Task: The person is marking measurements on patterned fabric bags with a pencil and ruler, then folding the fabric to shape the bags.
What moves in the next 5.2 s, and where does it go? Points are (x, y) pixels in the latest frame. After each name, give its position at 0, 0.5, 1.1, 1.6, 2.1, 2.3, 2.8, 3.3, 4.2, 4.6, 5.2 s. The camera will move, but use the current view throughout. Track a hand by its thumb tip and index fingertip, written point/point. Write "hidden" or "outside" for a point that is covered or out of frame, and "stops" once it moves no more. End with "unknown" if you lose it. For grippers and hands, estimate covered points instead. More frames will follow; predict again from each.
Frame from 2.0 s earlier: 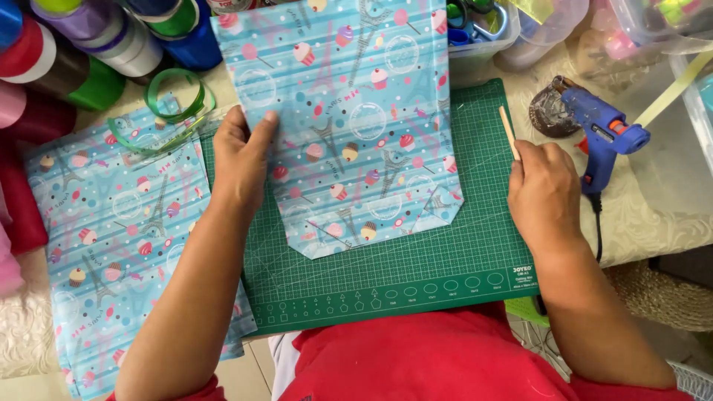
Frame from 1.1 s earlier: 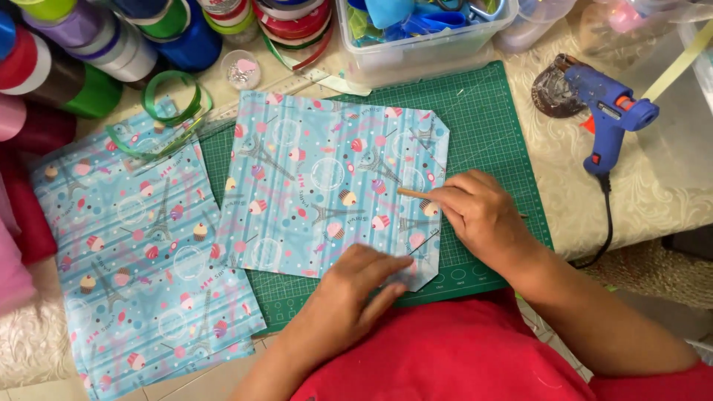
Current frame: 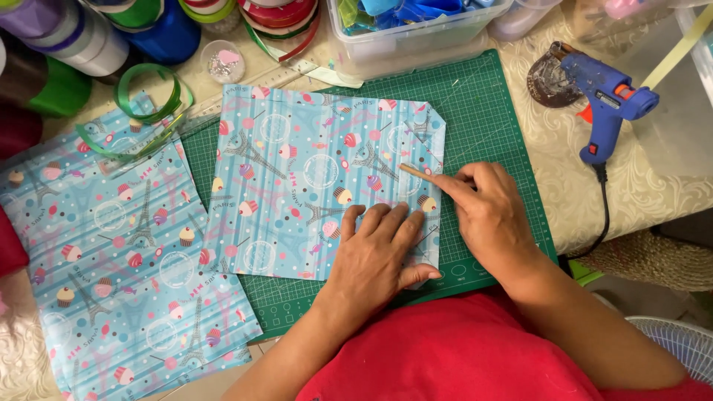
wooden pencil: (457, 188) (464, 189) (467, 178) (474, 169) (464, 163) (456, 156) (480, 191) (490, 197) (492, 231) (486, 239) (456, 264)
left hand: (444, 274)/(418, 215) (452, 266)/(419, 221) (458, 269)/(429, 208) (456, 257)/(424, 200) (454, 243)/(419, 192) (457, 240)/(422, 192) (457, 242)/(431, 180) (422, 209)/(421, 189) (395, 248)/(416, 158) (395, 257)/(417, 160) (388, 253)/(415, 163)
right hand: (455, 187)/(435, 182) (468, 191)/(458, 184) (456, 173)/(445, 169) (462, 164)/(450, 164) (457, 157)/(442, 157) (450, 155)/(437, 151) (478, 190)/(464, 185) (490, 195)/(477, 192) (486, 226)/(475, 229) (483, 236)/(470, 238) (451, 261)/(438, 263)

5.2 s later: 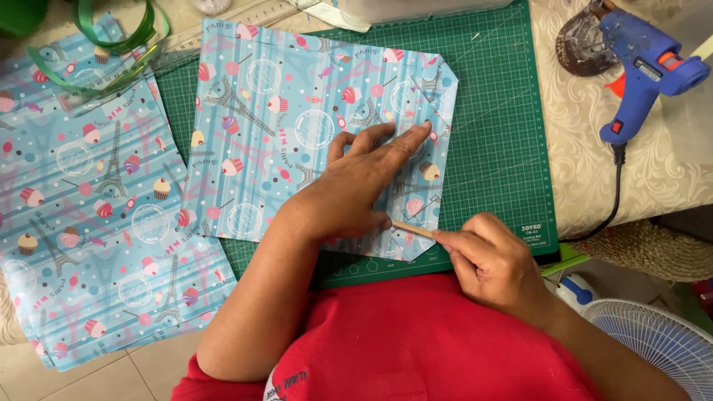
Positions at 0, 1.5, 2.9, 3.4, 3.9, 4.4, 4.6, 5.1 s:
blue patterned bag with folded corners: (319, 139) (319, 139) (319, 139) (319, 139) (304, 125) (328, 144) (321, 121) (290, 145)
wooden pencil: (455, 242) (518, 171) stops
left hand: (383, 224)/(422, 126) (420, 211)/(426, 207) (413, 214)/(430, 194) (451, 256)/(430, 200) (427, 221)/(425, 238) (436, 244)/(420, 218) (384, 204)/(264, 81) (266, 53)/outside
right hand: (449, 238)/(435, 239) (468, 207)/(443, 201) (464, 211)/(445, 200) (479, 189)/(466, 176) (441, 196)/(435, 195) (445, 214)/(464, 222) (469, 206)/(492, 213) (488, 115)/(493, 135)

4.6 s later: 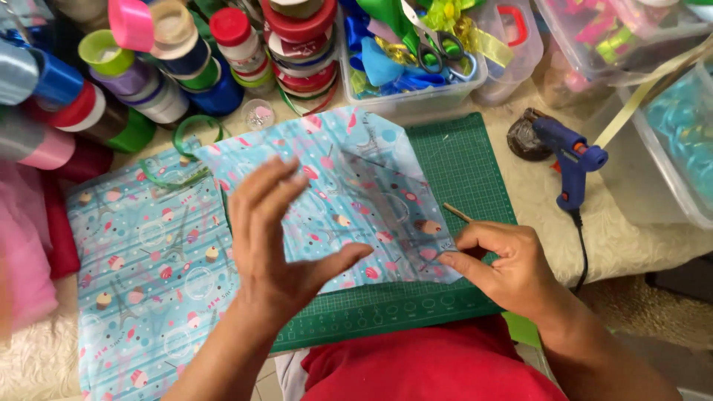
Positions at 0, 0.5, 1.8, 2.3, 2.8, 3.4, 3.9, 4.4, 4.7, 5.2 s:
blue patterned bag with folded corners: (334, 200) (313, 216) (285, 251) (283, 251) (283, 251) (283, 251) (287, 249) (286, 242) stops
left hand: (370, 246)/(302, 179) (304, 167)/(312, 80) (407, 288)/(384, 234) (401, 286)/(381, 238) (401, 283)/(380, 239) (392, 287)/(381, 245) (392, 299)/(381, 252) (389, 302)/(380, 257) (383, 288)/(387, 265) (382, 290)/(389, 269)
right hand: (442, 257)/(460, 261) (435, 192)/(444, 204) (397, 236)/(394, 235) (388, 236)/(394, 243) (416, 200)/(430, 223) (390, 239)/(396, 257) (407, 245)/(399, 239) (396, 256)/(390, 251) (397, 258)/(392, 254) (389, 255)/(387, 253)

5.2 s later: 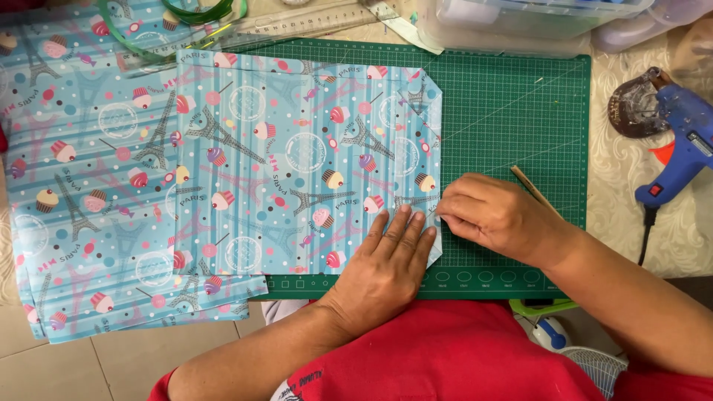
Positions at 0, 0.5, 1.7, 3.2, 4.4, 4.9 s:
blue patterned bag with folded corners: (306, 168) (306, 168) (306, 168) (306, 168) (350, 142) (353, 140)
small white paper strip: hidden (438, 209) (443, 188) (475, 139) (490, 143) (490, 143)
left hand: (421, 254)/(435, 231) (423, 255)/(433, 230) (426, 216)/(430, 200) (420, 192)/(440, 135) (394, 268)/(404, 240) (433, 298)/(423, 241)
right hand: (441, 216)/(440, 214) (449, 201)/(449, 207) (453, 182)/(458, 186) (486, 131)/(484, 135) (460, 229)/(448, 207) (423, 247)/(440, 202)

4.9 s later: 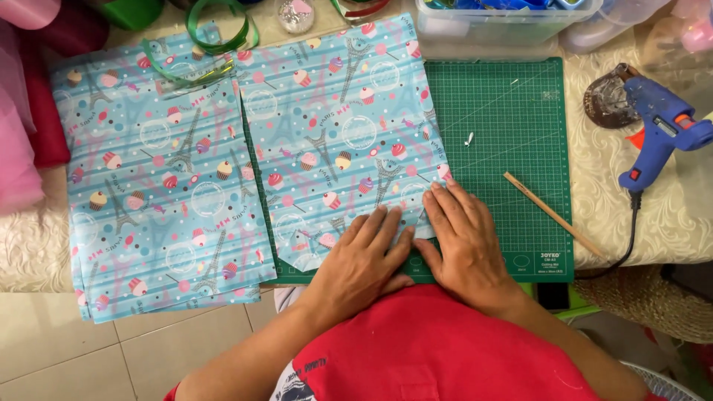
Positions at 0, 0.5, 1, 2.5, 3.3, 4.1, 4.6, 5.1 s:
blue patterned bag with folded corners: (345, 143) (345, 143) (345, 143) (349, 122) stops
wooden pencil: (554, 216) (548, 222) (501, 218) (505, 203) (496, 200) (545, 176) (559, 182) (559, 182)
left hand: (421, 279)/(411, 229) (429, 290)/(416, 211) (411, 248)/(415, 213) (411, 223)/(418, 209) (414, 226)/(420, 210) (444, 245)/(425, 182) (405, 276)/(377, 212) (367, 278)/(332, 227)
right hand: (412, 235)/(425, 194) (511, 196)/(518, 195) (470, 200)/(461, 190) (461, 177)/(449, 177) (458, 179)/(444, 172) (525, 156)/(504, 146) (410, 232)/(403, 196) (412, 237)/(407, 196)

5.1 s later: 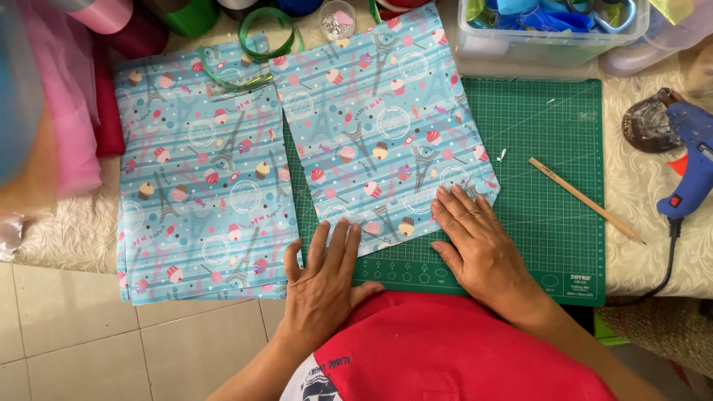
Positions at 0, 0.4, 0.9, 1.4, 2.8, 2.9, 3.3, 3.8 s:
blue patterned bag with folded corners: (384, 131) (384, 131) (383, 140) (364, 169) (315, 174) stops
left hand: (386, 281)/(356, 228) (381, 282)/(355, 228) (296, 195)/(318, 183) (314, 167)/(327, 167) (350, 291)/(353, 266) (365, 255)/(368, 243) (446, 160)/(440, 147) (420, 179)/(410, 184)
right hand: (434, 244)/(432, 203) (474, 203)/(474, 163) (478, 182)/(496, 135) (473, 203)/(468, 162) (475, 170)/(456, 148) (462, 180)/(439, 150) (453, 190)/(428, 150) (421, 129)/(392, 104)

